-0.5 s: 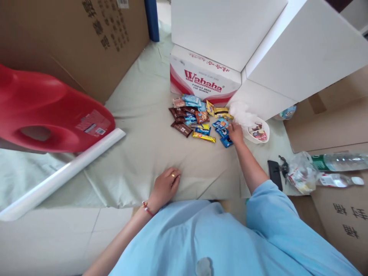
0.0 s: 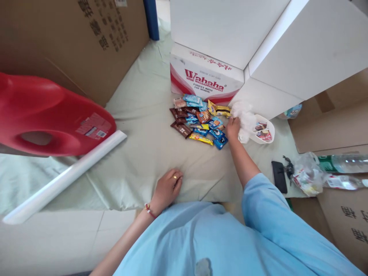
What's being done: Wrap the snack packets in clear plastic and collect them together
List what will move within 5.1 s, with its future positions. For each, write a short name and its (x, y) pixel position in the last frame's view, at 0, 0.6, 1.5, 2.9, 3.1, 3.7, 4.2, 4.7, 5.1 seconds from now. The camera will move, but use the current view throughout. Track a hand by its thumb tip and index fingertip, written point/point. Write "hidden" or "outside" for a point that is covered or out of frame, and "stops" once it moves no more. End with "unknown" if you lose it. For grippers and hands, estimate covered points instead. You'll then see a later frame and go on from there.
clear plastic sheet: hidden (229, 115) (213, 155) (187, 168) (194, 169) (199, 172) (205, 172) (185, 168) (197, 168)
left hand: (180, 177)/(184, 178) (180, 177)/(184, 177) (192, 174)/(190, 168) (194, 176)/(187, 171) (189, 174)/(184, 174) (175, 174)/(173, 170) (193, 183)/(193, 184) (144, 171)/(142, 163) (176, 161)/(172, 149)

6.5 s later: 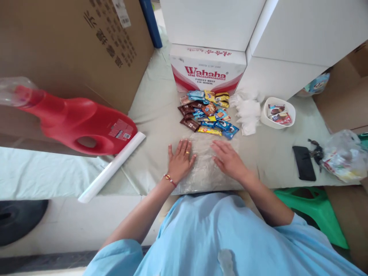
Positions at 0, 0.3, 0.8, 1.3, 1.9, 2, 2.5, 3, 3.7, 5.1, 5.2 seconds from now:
clear plastic sheet: (206, 164) (207, 164) (205, 165) (205, 165) (205, 165) (205, 165) (205, 165) (205, 165) (205, 165) (206, 149) (206, 148)
brown snack packets: (190, 123) (190, 123) (190, 123) (190, 123) (190, 123) (190, 123) (188, 120) (205, 154) (204, 156) (207, 155) (208, 156)
left hand: (194, 155)/(191, 142) (192, 154)/(190, 141) (192, 154)/(190, 141) (192, 154)/(190, 142) (192, 154)/(190, 142) (192, 154)/(190, 142) (193, 154)/(190, 141) (192, 153)/(189, 140) (191, 153)/(189, 141) (174, 152)/(178, 148) (193, 158)/(199, 153)
right hand: (218, 156)/(213, 146) (234, 166)/(230, 157) (200, 109)/(200, 107) (201, 110)/(203, 103) (199, 115)/(201, 106) (196, 113)/(201, 107) (191, 128)/(191, 119) (210, 161)/(206, 150) (208, 162)/(204, 151) (222, 138)/(220, 136) (215, 137)/(212, 134)

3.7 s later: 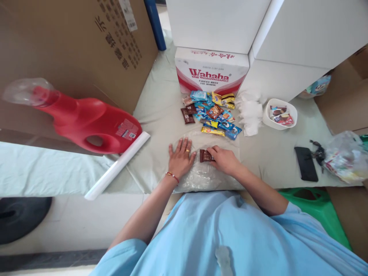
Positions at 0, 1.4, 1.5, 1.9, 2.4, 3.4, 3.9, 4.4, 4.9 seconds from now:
clear plastic sheet: (207, 166) (209, 148) (209, 147) (208, 147) (206, 147) (214, 156) (217, 155) (205, 148) (202, 148)
brown snack packets: (207, 156) (210, 155) (211, 156) (212, 155) (213, 156) (209, 155) (212, 152) (205, 149) (202, 149)
left hand: (194, 153)/(192, 141) (178, 151)/(182, 147) (197, 157)/(203, 152) (207, 157)/(212, 153) (208, 156)/(212, 153) (198, 153)/(198, 153) (213, 166)/(216, 154) (210, 166)/(215, 157) (192, 162)/(196, 159)
right hand: (211, 162)/(207, 151) (225, 138)/(223, 136) (218, 137)/(215, 134) (212, 135)/(209, 131) (212, 146)/(210, 145) (211, 168)/(204, 164) (229, 160)/(233, 156) (209, 146)/(208, 148) (204, 155)/(204, 148)

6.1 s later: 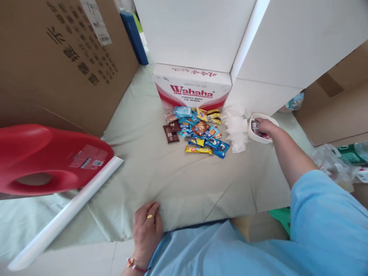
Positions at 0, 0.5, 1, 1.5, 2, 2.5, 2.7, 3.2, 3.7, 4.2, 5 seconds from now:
clear plastic sheet: (238, 143) (238, 143) (216, 159) (202, 178) (198, 177) (195, 172) (194, 175) (195, 173) (188, 177) (180, 186) (185, 187)
left hand: (155, 211)/(159, 205) (156, 212)/(161, 207) (185, 195)/(186, 192) (193, 185)/(195, 186) (194, 190)/(192, 193) (170, 175)/(173, 181) (185, 181)/(188, 184) (186, 183)/(190, 187) (157, 191)/(159, 196) (165, 198)/(160, 203) (156, 181)/(144, 175)
right hand: (257, 122)/(255, 122) (243, 138)/(239, 138) (220, 161)/(224, 162) (203, 181)/(204, 175) (203, 186)/(205, 182) (212, 186)/(210, 188) (207, 191)/(205, 192) (205, 191)/(207, 178) (219, 178)/(221, 180) (193, 180)/(181, 184) (215, 179)/(218, 183)

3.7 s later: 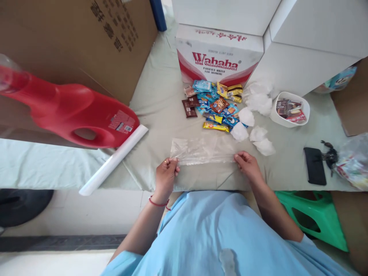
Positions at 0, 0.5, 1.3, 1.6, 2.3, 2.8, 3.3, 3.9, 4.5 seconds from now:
clear plastic sheet: (204, 151) (197, 158) (201, 159) (207, 158) (205, 157) (202, 156) (202, 162) stops
brown snack packets: (190, 107) (190, 107) (190, 107) (190, 107) (190, 107) (190, 107) (190, 109) (189, 109) (204, 151)
left hand: (177, 158)/(178, 162) (184, 164)/(180, 169) (176, 150)/(165, 144) (173, 156)/(165, 144) (191, 156)/(186, 142) (180, 152)/(182, 145) (187, 153)/(188, 141) stops
right hand: (234, 155)/(235, 157) (209, 153)/(198, 156) (231, 155)/(232, 159) (235, 153)/(235, 155) (214, 171)/(209, 158) (232, 154)/(226, 151) (187, 102)/(195, 99) (194, 116)/(195, 111) (211, 157)/(207, 149)

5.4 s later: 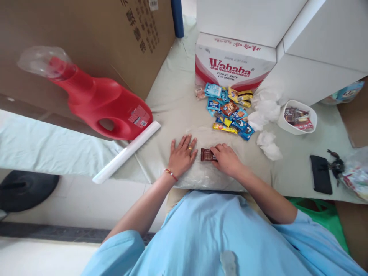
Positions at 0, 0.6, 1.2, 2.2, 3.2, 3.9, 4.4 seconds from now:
clear plastic sheet: (209, 163) (214, 160) (215, 152) (213, 149) (209, 154) (215, 155) (221, 155)
long yellow snack bar: (225, 129) (225, 129) (225, 129) hidden (230, 143) (230, 140) (230, 140)
left hand: (196, 150)/(197, 139) (183, 175)/(184, 177) (190, 139)/(188, 144) (212, 158)/(216, 154) (174, 146)/(173, 142) (204, 156)/(204, 157) (212, 168)/(220, 156)
right hand: (214, 161)/(210, 151) (235, 185)/(231, 186) (231, 162)/(232, 145) (210, 134)/(211, 130) (213, 162)/(204, 158) (211, 165)/(204, 166) (241, 144)/(239, 137)

